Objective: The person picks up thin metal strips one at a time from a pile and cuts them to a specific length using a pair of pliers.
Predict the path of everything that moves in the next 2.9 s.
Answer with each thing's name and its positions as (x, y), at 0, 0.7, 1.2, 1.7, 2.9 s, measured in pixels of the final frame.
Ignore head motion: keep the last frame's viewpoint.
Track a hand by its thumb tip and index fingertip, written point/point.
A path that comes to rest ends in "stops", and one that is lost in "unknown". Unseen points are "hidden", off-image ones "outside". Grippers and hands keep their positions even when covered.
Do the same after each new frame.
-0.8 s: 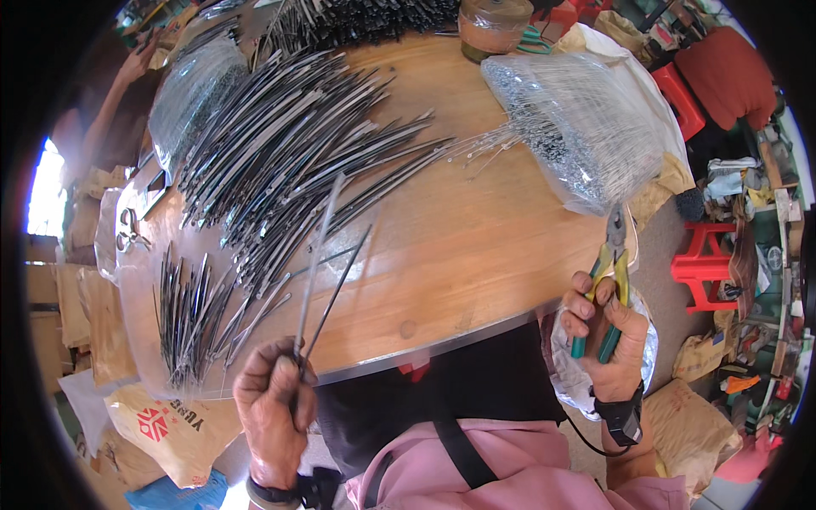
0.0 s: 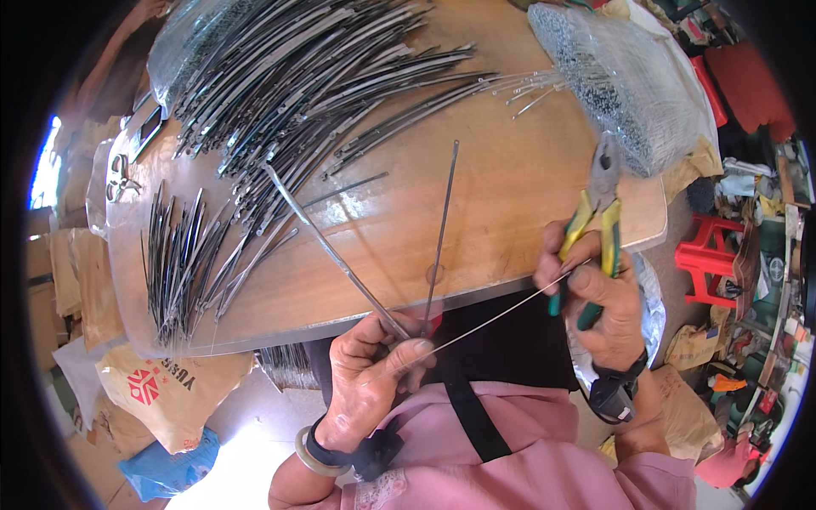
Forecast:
yellow and green pliers: (595, 219) (458, 296) (433, 352) (494, 341) (454, 64)
pair of thin dark metal strips: (398, 306) (416, 325) (413, 330) (425, 341) (281, 237)
left hand: (427, 344)/(421, 332) (438, 374)/(440, 366) (441, 372)/(446, 356) (418, 355)/(421, 350) (307, 221)/(304, 199)
right hand: (585, 280)/(578, 263) (518, 315)/(502, 293) (495, 354)/(487, 342) (506, 381)/(494, 344) (506, 89)/(508, 85)

